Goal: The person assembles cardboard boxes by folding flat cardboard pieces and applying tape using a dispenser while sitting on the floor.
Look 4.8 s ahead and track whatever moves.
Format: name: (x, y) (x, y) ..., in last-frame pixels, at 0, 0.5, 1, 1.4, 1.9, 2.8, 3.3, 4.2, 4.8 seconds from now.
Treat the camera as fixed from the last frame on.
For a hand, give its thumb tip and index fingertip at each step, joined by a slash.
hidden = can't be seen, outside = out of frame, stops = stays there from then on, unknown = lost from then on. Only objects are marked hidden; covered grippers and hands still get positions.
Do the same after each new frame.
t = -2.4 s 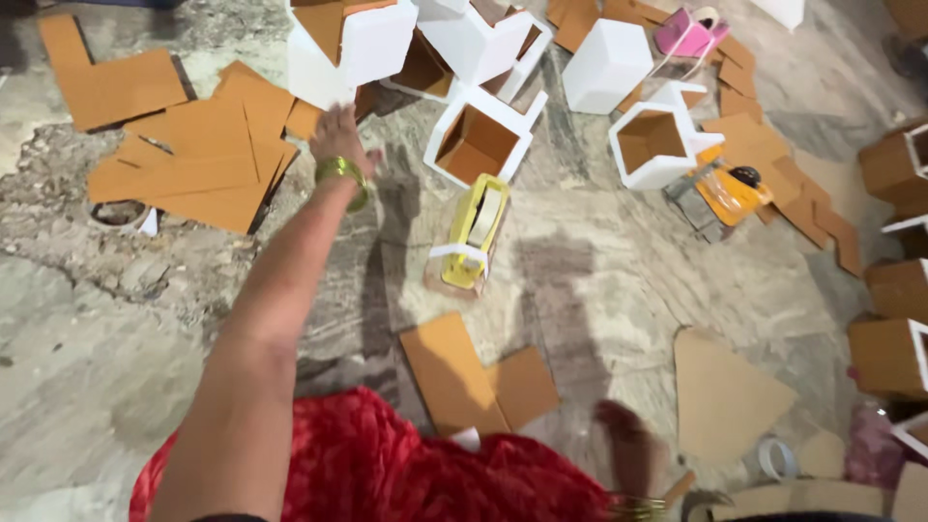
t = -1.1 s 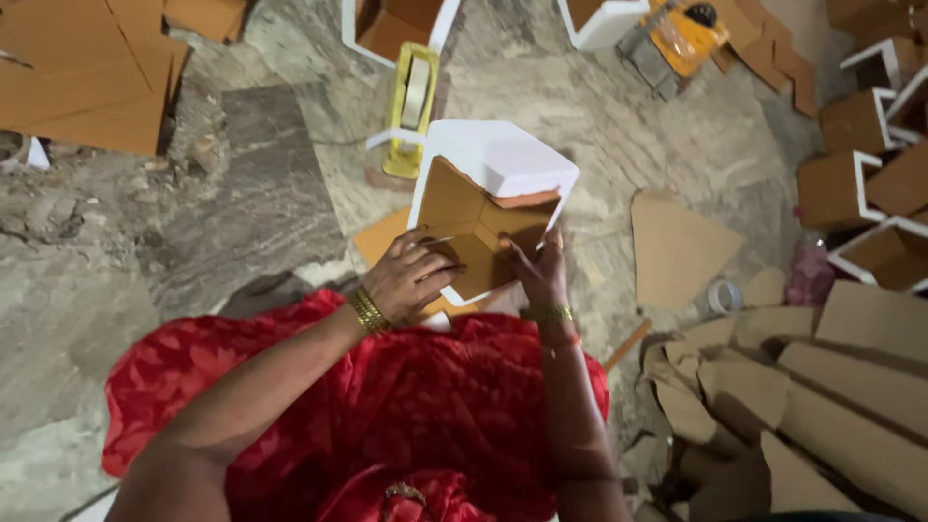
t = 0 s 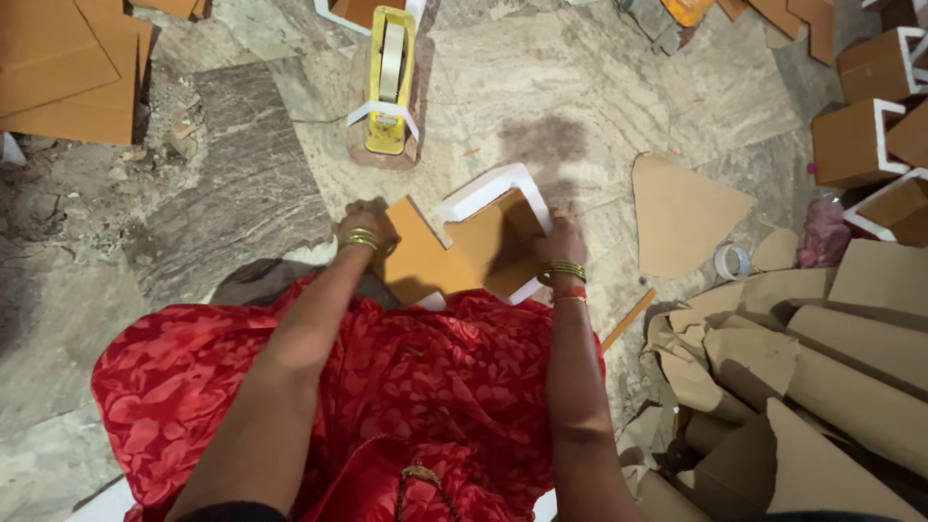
white foam box with cardboard lining: (500, 232) (470, 248) (450, 245) (454, 246) (444, 245) (458, 240) (457, 240) (463, 247) (438, 234)
wide L-shaped brown cardboard piece: (423, 261) (379, 245) (370, 224) (373, 224) (369, 219) (424, 176) (437, 175) (446, 167) (411, 178)
left hand: (398, 239)/(369, 197) (341, 213)/(334, 216) (357, 220)/(349, 218) (354, 219)/(347, 217) (352, 225)/(347, 216) (431, 241)/(412, 200) (436, 227)/(410, 190) (419, 242)/(407, 196) (407, 219)/(392, 172)
right hand: (533, 235)/(547, 214) (514, 241)/(526, 228) (481, 228)/(477, 208) (485, 223)/(479, 207) (473, 221)/(479, 212) (472, 230)/(465, 204) (467, 232)/(464, 210) (461, 214)/(470, 213) (436, 214)/(446, 200)

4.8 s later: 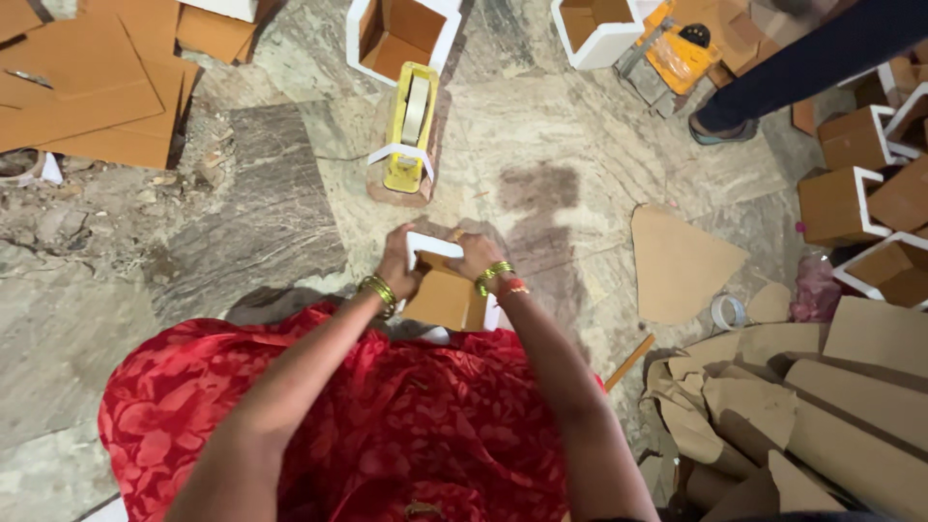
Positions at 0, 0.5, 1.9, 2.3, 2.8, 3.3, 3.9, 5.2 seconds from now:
white foam box with cardboard lining: (450, 281) (415, 251) (421, 249) (421, 250) (413, 258) (410, 257) (413, 278) (424, 251)
wide L-shaped brown cardboard piece: (439, 232) (405, 206) (420, 210) (420, 210) hidden hidden hidden hidden
left hand: (421, 266)/(411, 221) (379, 241)/(365, 197) (381, 243)/(374, 199) (382, 244)/(374, 200) (382, 250)/(373, 204) (379, 252)/(369, 204) (382, 265)/(373, 222) (398, 218)/(398, 194)
right hand: (448, 262)/(459, 250) (418, 157)/(430, 175) (403, 238)/(407, 241) (403, 242)/(404, 255) (419, 198)/(423, 196) (413, 178)/(408, 180) (407, 235)/(420, 232) (434, 226)/(458, 219)

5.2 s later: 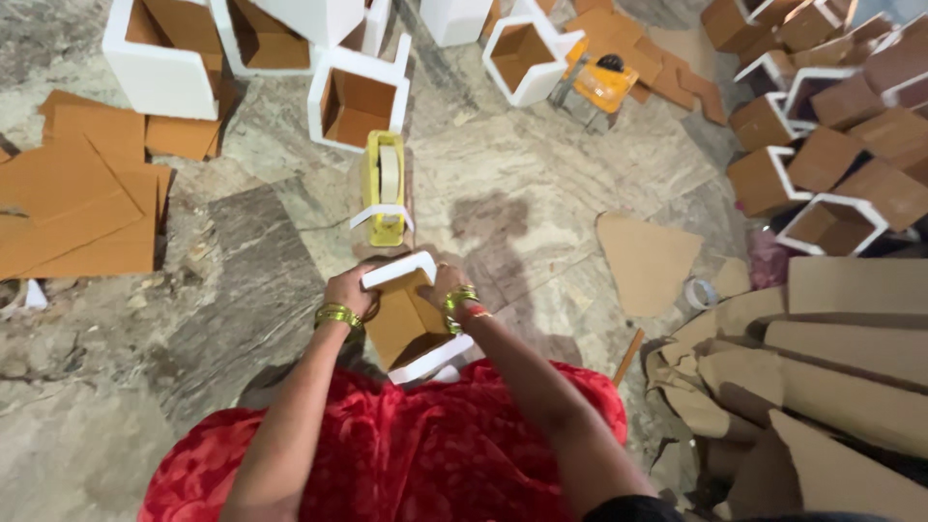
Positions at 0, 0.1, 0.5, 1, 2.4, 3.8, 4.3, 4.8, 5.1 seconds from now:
white foam box with cardboard lining: (412, 316) (406, 324) (406, 334) (400, 331) (409, 342) (416, 323) (372, 313) (383, 314) (384, 312)
left hand: (382, 290)/(377, 267) (379, 292)/(378, 270) (385, 304)/(384, 277) (384, 300)/(387, 274) (388, 313)/(381, 294) (391, 276)/(369, 256) (359, 293)/(360, 273) (375, 292)/(371, 277) (358, 300)/(351, 284)
right hand: (417, 289)/(437, 278) (413, 298)/(433, 289) (390, 221)/(396, 233) (403, 318)/(398, 317) (386, 248)/(385, 253) (397, 285)/(399, 260) (411, 304)/(421, 264) (391, 283)/(394, 264) (388, 281)/(395, 260)

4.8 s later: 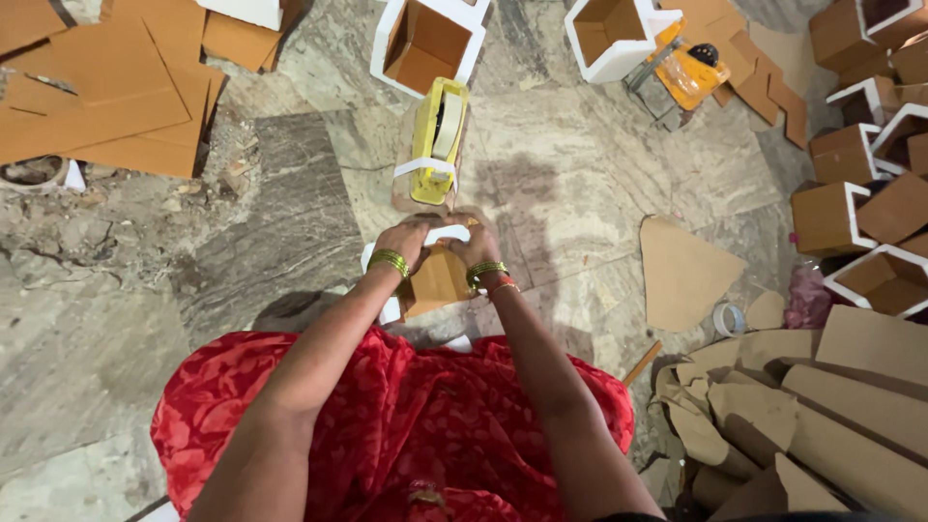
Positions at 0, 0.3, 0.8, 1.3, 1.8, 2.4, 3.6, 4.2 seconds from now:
white foam box with cardboard lining: (428, 271) (430, 271) (440, 271) (434, 274) (442, 271) (445, 277) (433, 284) (434, 300)
left hand: (424, 248)/(422, 232) (407, 253)/(403, 236) (421, 245)/(429, 226) (421, 251)/(428, 231) (420, 252)/(427, 233) (421, 258)/(425, 235) (418, 261)/(415, 243) (419, 267)/(435, 255)
right hand: (441, 242)/(448, 222) (440, 239)/(451, 219) (444, 169)/(449, 177) (468, 220)/(449, 226) (437, 281)/(426, 280) (420, 262)/(431, 266) (427, 215)/(436, 220) (446, 246)/(451, 243)

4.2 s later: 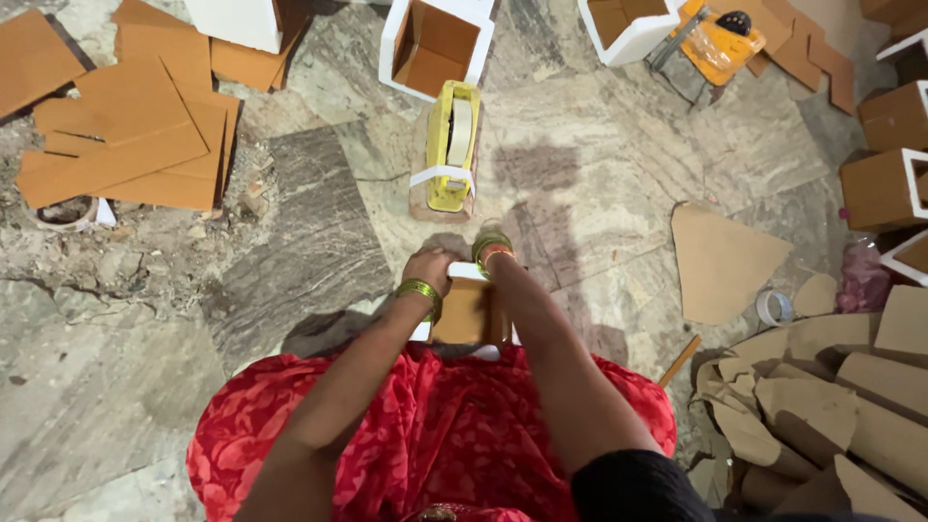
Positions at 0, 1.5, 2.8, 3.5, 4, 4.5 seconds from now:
white foam box with cardboard lining: (464, 304) (459, 286) (556, 262) (566, 279) (549, 289) (548, 302)
narrow-armed L-shaped brown cardboard piece: (145, 128) (145, 128) (469, 195) (492, 260) (476, 276) (484, 284)
left hand: (446, 273)/(462, 260) (280, 169)/(261, 150) (419, 253)/(437, 225) (489, 311)/(497, 311) (406, 278)/(397, 270) (456, 288)/(433, 262)
right hand: (472, 248)/(478, 244) (464, 258)/(466, 241) (593, 241)/(603, 223) (559, 259)/(571, 234) (555, 278)/(565, 263) (557, 278)/(561, 265)

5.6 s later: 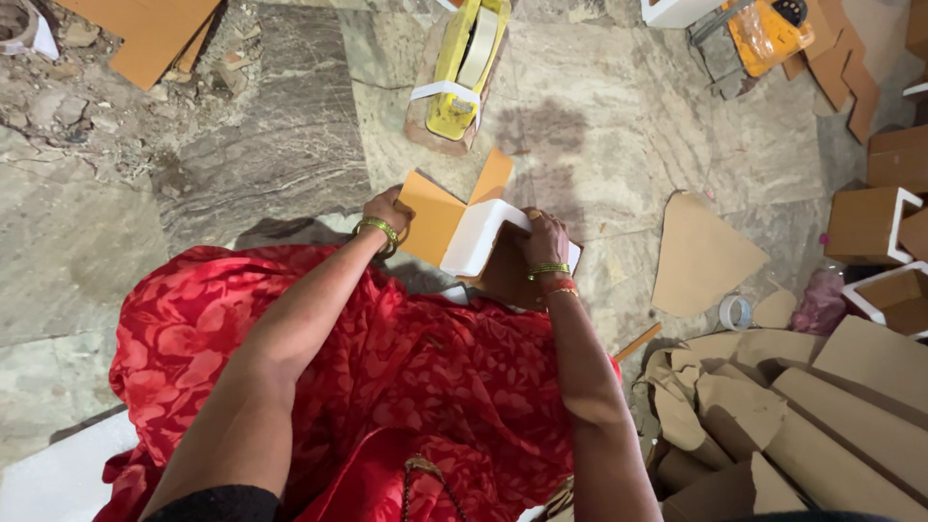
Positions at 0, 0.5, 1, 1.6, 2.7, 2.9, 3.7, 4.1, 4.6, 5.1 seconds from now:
white foam box with cardboard lining: (505, 254) (513, 256) (522, 257) (500, 256) (494, 239) (453, 214) (450, 195) (460, 192) (458, 196) (457, 203)
narrow-armed L-shaped brown cardboard piece: (442, 213) (491, 188) (506, 182) (481, 186) (491, 178) (459, 151) (445, 138) (463, 145) (466, 148) (467, 154)
left hand: (412, 212)/(407, 190) (480, 250)/(466, 227) (486, 260)/(476, 208) (467, 259)/(456, 216) (469, 221)/(467, 159) (435, 196)/(434, 147) (416, 179)/(414, 120) (419, 177)/(415, 121) (415, 185)/(415, 126) (422, 188)/(414, 134)
right hand: (517, 233)/(521, 215) (516, 231)/(520, 217) (506, 236)/(521, 220) (486, 166)/(500, 163) (473, 204)/(479, 178) (431, 180)/(444, 163) (470, 90)/(472, 100) (456, 201)/(439, 199) (435, 174)/(435, 177) (447, 193)/(443, 194)

